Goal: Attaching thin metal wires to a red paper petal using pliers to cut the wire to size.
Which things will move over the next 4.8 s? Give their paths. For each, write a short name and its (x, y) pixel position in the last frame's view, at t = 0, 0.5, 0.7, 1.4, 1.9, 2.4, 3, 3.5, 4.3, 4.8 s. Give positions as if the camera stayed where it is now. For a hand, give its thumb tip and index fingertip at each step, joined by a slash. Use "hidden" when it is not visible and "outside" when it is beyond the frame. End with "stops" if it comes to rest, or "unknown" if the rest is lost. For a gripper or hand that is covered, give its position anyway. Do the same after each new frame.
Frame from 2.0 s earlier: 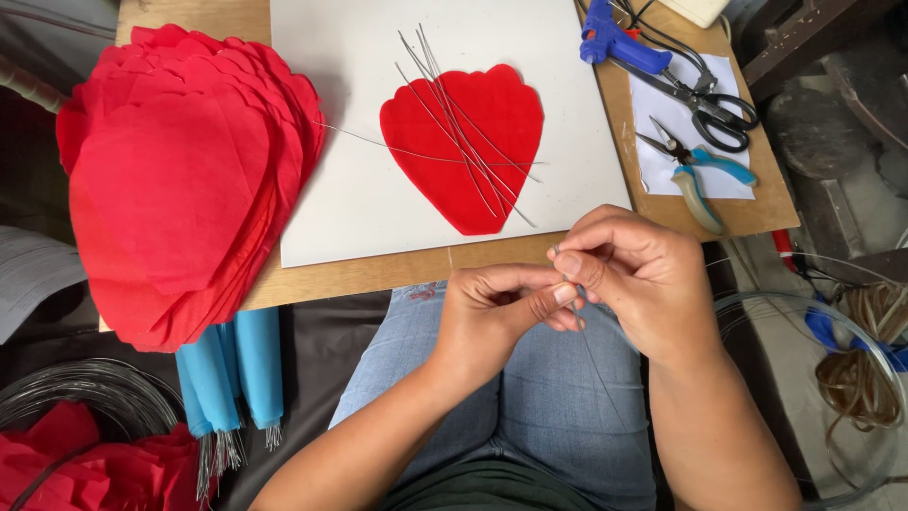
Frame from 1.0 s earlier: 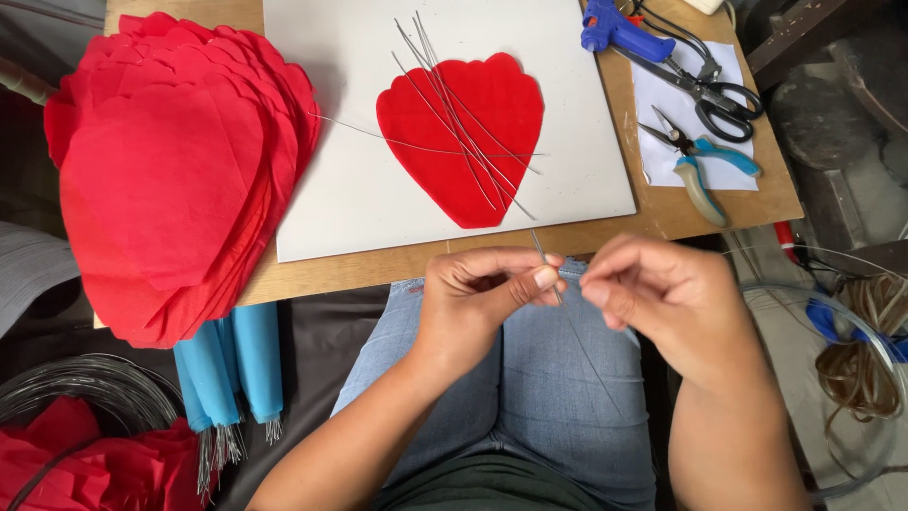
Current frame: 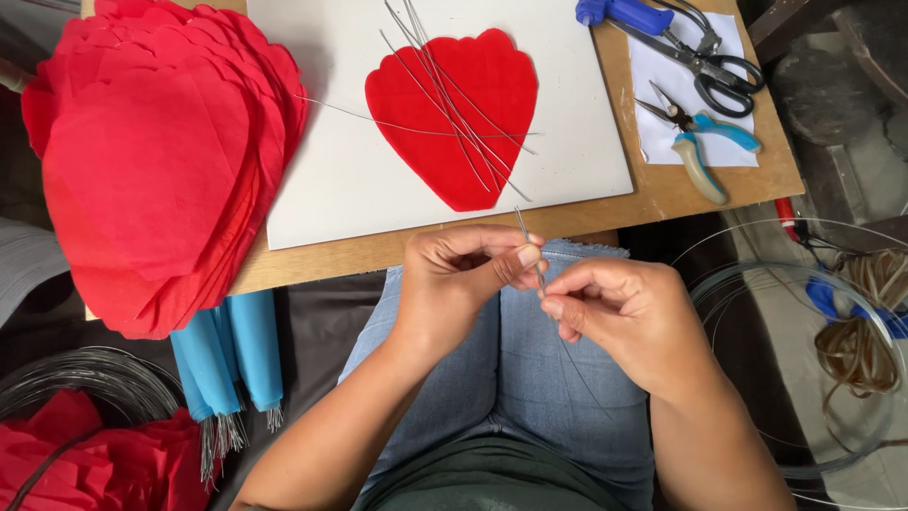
long thin metal wire: (543, 291) (555, 285) (550, 291) (521, 283) (512, 284) (533, 282) (526, 291) (522, 304) (537, 327) (542, 367)
left hand: (532, 253)/(540, 243) (557, 311)/(559, 296) (563, 324)/(563, 314) (532, 279)/(528, 278) (514, 264)/(510, 264) (541, 328)/(535, 320) (558, 338)/(553, 339) (527, 301)/(523, 299) (519, 355)/(494, 375) (535, 368)/(536, 385)
right hand: (544, 306)/(549, 305) (555, 280)/(553, 273) (548, 278)/(547, 271) (534, 312)/(536, 304) (522, 311)/(521, 311) (537, 298)/(536, 294) (530, 296)/(528, 287) (549, 336)/(546, 330) (541, 335)/(543, 340) (550, 362)/(549, 374)

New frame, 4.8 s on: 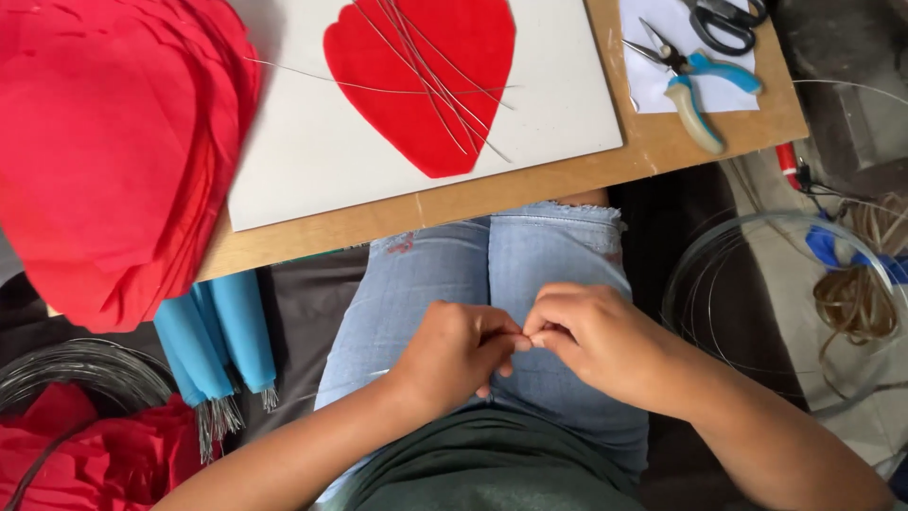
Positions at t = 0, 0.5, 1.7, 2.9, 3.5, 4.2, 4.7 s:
blue and cream handled pliers: (684, 71) (684, 71) (746, 423) (610, 349) (628, 363) (582, 332) (579, 335)
long thin metal wire: (528, 338) (558, 299) (592, 266) (620, 306) (616, 323) (601, 288) (612, 277)
left hand: (520, 340)/(522, 357) (545, 304)/(560, 315) (537, 293)/(550, 304) (570, 324)/(580, 337) (579, 345)/(586, 356) (553, 319)/(567, 331) (522, 321)/(531, 338)
right hand: (536, 333)/(535, 345) (578, 284)/(564, 295) (779, 414)/(721, 411) (638, 398)/(611, 348) (647, 400)/(632, 386) (560, 345)/(559, 329) (553, 357)/(566, 366)

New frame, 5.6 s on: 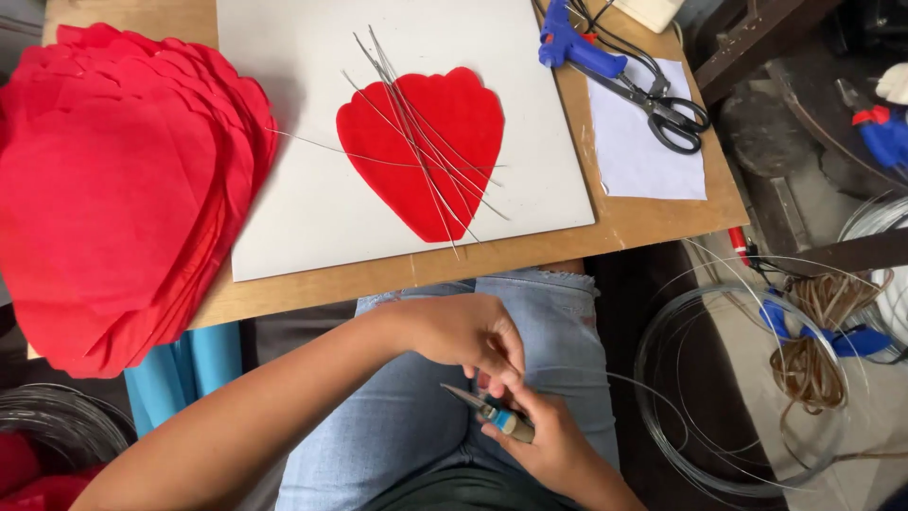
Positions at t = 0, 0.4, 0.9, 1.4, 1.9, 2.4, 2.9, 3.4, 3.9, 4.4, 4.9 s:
blue and cream handled pliers: (494, 414) (496, 447) (644, 166) (629, 164) stops
long thin metal wire: (567, 370) (567, 358) (462, 496) (482, 495) (466, 418) (434, 373) (508, 385) (471, 372) (488, 372) (485, 356) (473, 359)
left hand: (520, 383)/(515, 392) (501, 356)/(503, 364) (412, 469)/(434, 496) (425, 470)/(457, 496) (329, 362)/(332, 342) (279, 244)/(294, 262) (428, 385)/(449, 316) (495, 390)/(501, 390) (509, 408)/(516, 407) (511, 392)/(515, 394) (471, 337)/(476, 337)
right hand: (487, 424)/(498, 403) (490, 474)/(513, 418) (636, 182)/(667, 184) (584, 309)/(584, 318) (608, 465)/(612, 486) (561, 399)/(540, 396) (541, 392)/(534, 388) (517, 425)/(513, 440) (544, 459)/(543, 477) (528, 433)/(499, 434) (510, 453)/(489, 464)

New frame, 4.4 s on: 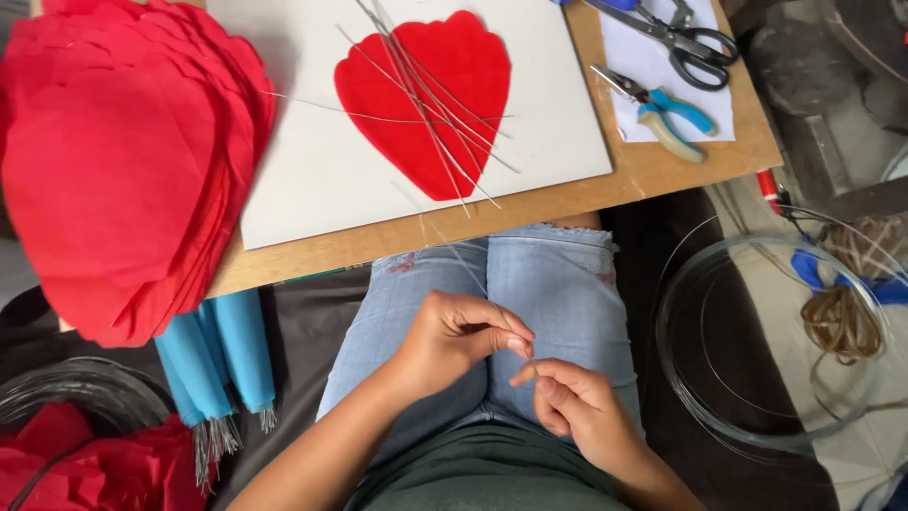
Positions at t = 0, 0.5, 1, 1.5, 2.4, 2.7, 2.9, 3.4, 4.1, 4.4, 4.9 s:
long thin metal wire: (497, 307) (485, 312) (477, 302) (475, 285) (492, 257) (488, 255) (498, 260) (489, 264) (492, 261) stops
left hand: (523, 339)/(528, 341) (481, 287)/(486, 286) (455, 249)/(463, 240) (439, 206)/(448, 203) (467, 219)/(475, 196) (470, 209)/(476, 188) (494, 243)/(498, 224) (474, 236)/(476, 218) (494, 259)/(492, 222) (496, 260)/(496, 223) (499, 270)/(504, 232)
right hand: (543, 380)/(514, 383) (526, 402)/(506, 414) (524, 398)/(504, 409) (524, 392)/(504, 401) (524, 333)/(496, 319) (515, 334)/(488, 319) (521, 324)/(495, 307) (533, 330)/(509, 326) (533, 337)/(508, 333) (531, 339)/(507, 314) (531, 336)/(507, 320)

